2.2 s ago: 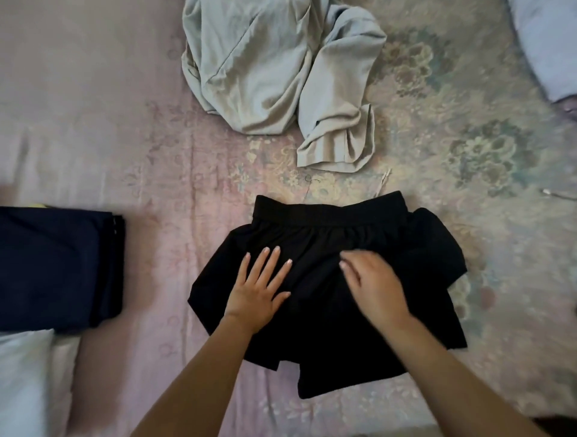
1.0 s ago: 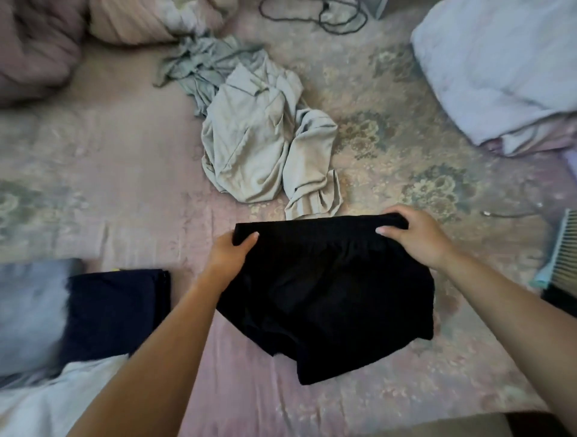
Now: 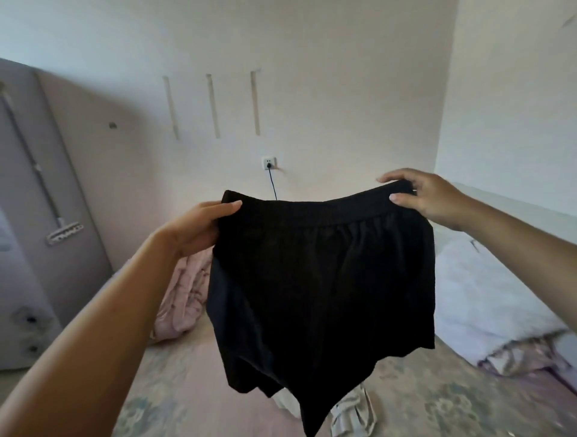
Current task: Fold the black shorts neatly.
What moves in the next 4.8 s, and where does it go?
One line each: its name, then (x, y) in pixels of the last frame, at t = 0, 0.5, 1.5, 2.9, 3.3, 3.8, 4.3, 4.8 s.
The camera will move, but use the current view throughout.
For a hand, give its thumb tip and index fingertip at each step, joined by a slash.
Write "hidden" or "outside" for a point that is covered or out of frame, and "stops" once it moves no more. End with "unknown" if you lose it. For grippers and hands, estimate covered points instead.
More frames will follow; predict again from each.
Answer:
black drawstring shorts: (322, 293) (324, 291) (331, 258) (327, 355) (352, 359) (364, 330) (339, 297) (351, 292)
left hand: (241, 211)/(251, 213) (242, 205)/(249, 203) (259, 171)/(260, 148) (341, 183)/(369, 211) (270, 256)/(273, 219) (298, 289)/(296, 288) (295, 229)/(289, 226) (264, 230)/(269, 217)
right hand: (390, 197)/(378, 185) (381, 180)/(395, 169) (401, 145)/(397, 147) (343, 199)/(326, 220) (328, 222)/(309, 227) (384, 165)/(370, 169) (390, 180)/(387, 174) (399, 170)/(394, 164)

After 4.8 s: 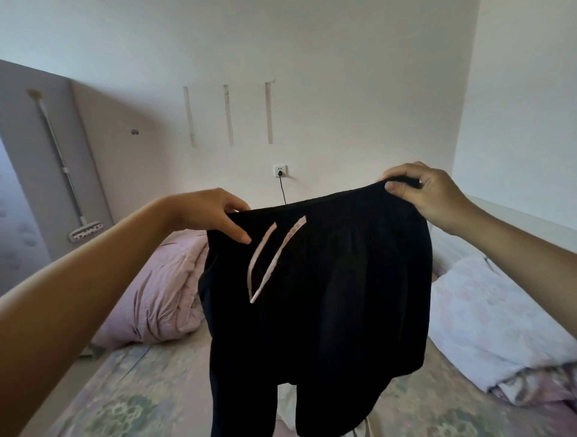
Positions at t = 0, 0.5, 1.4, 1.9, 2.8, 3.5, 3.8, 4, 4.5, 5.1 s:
black drawstring shorts: (320, 306) (301, 274) (305, 260) (325, 306) (310, 332) (331, 388) (327, 381) (316, 378) (303, 377) (278, 351)
left hand: (247, 239)/(253, 226) (243, 178)/(248, 173) (230, 151)/(223, 144) (250, 225)/(243, 221) (258, 251)/(247, 247) (321, 316)/(314, 304) (311, 325)/(319, 302) (301, 321)/(316, 296) (300, 299)/(299, 266) (299, 254)/(274, 240)
right hand: (383, 185)/(378, 178) (387, 153)/(383, 152) (386, 160)/(396, 138) (379, 218)/(385, 215) (377, 255)/(375, 260) (326, 306)/(334, 317) (316, 306)/(319, 303) (319, 304)/(319, 298) (314, 279)/(302, 274) (302, 260)/(304, 223)

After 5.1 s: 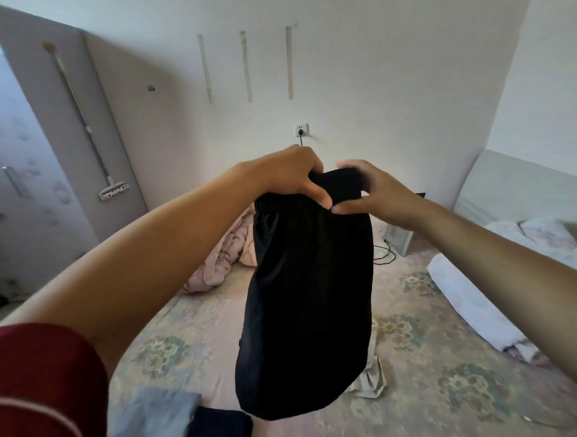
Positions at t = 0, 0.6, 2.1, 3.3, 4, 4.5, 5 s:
black drawstring shorts: (308, 297) (301, 284) (322, 249) (363, 429) outside stops
left hand: (331, 205)/(305, 191) (293, 183)/(282, 143) (279, 320)/(267, 314) (268, 387)/(265, 390) (329, 426)/(317, 406) outside outside/(322, 428)
right hand: (334, 211)/(336, 175) (343, 197)/(347, 180) (347, 162)/(328, 149) (422, 384)/(424, 387) outside/(397, 421) outside/(364, 436) outside/(361, 422)

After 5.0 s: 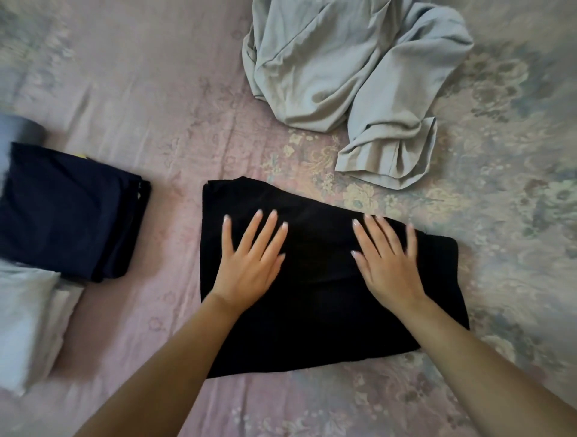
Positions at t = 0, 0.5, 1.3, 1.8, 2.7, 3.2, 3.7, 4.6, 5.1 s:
black drawstring shorts: (320, 287) (315, 284) (329, 285) (329, 285) (354, 288) (382, 305) (395, 295) (400, 297) (400, 297)
left hand: (279, 251)/(280, 222) (251, 211)/(264, 192) (248, 273)/(245, 236) (198, 288)/(241, 243) (278, 228)/(288, 216) (434, 217)/(422, 221) (378, 208)/(360, 228) (411, 316)/(402, 270) (382, 262)/(378, 229)
right hand: (355, 250)/(357, 223) (328, 217)/(319, 207) (261, 273)/(270, 229) (192, 331)/(228, 266) (279, 296)/(275, 259) (422, 259)/(420, 275) (455, 248)/(451, 258) (426, 250)/(428, 222) (399, 259)/(408, 226)

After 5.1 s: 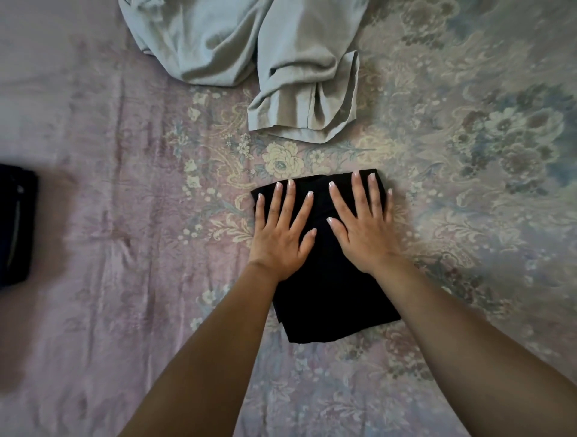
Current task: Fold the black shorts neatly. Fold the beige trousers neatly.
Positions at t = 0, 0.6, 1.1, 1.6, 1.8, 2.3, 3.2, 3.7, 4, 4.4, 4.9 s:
black drawstring shorts: (325, 261) (335, 248) (336, 251) (330, 258) (330, 258) (325, 274) outside outside outside outside outside
left hand: (311, 226)/(305, 190) (260, 187)/(258, 184) (258, 180)/(252, 183) (331, 232)/(345, 200) (324, 249)/(342, 213) (361, 224)/(388, 214) outside outside outside outside outside
right hand: (331, 220)/(337, 183) (284, 312)/(282, 308) (294, 325)/(290, 326) (328, 259)/(353, 230) (355, 245)/(389, 222) (352, 257)/(360, 226) outside outside outside outside outside

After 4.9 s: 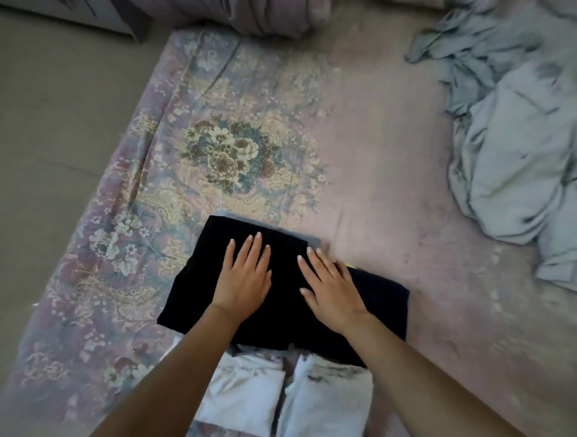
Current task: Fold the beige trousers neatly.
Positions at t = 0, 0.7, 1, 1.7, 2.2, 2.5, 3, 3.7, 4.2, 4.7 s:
beige trousers: (518, 162) (518, 162) (518, 162) (532, 169) (521, 177) (552, 193) outside hidden hidden hidden
left hand: (267, 274)/(263, 248) (436, 243)/(422, 218) (431, 243)/(420, 219) (426, 243)/(426, 214) (428, 243)/(419, 218) (475, 257)/(451, 223) outside unknown
right hand: (301, 283)/(300, 251) (535, 224)/(538, 196) (536, 143)/(564, 122) (562, 207)/(557, 204) (538, 204)/(544, 199) (564, 243)/(565, 234) outside unknown

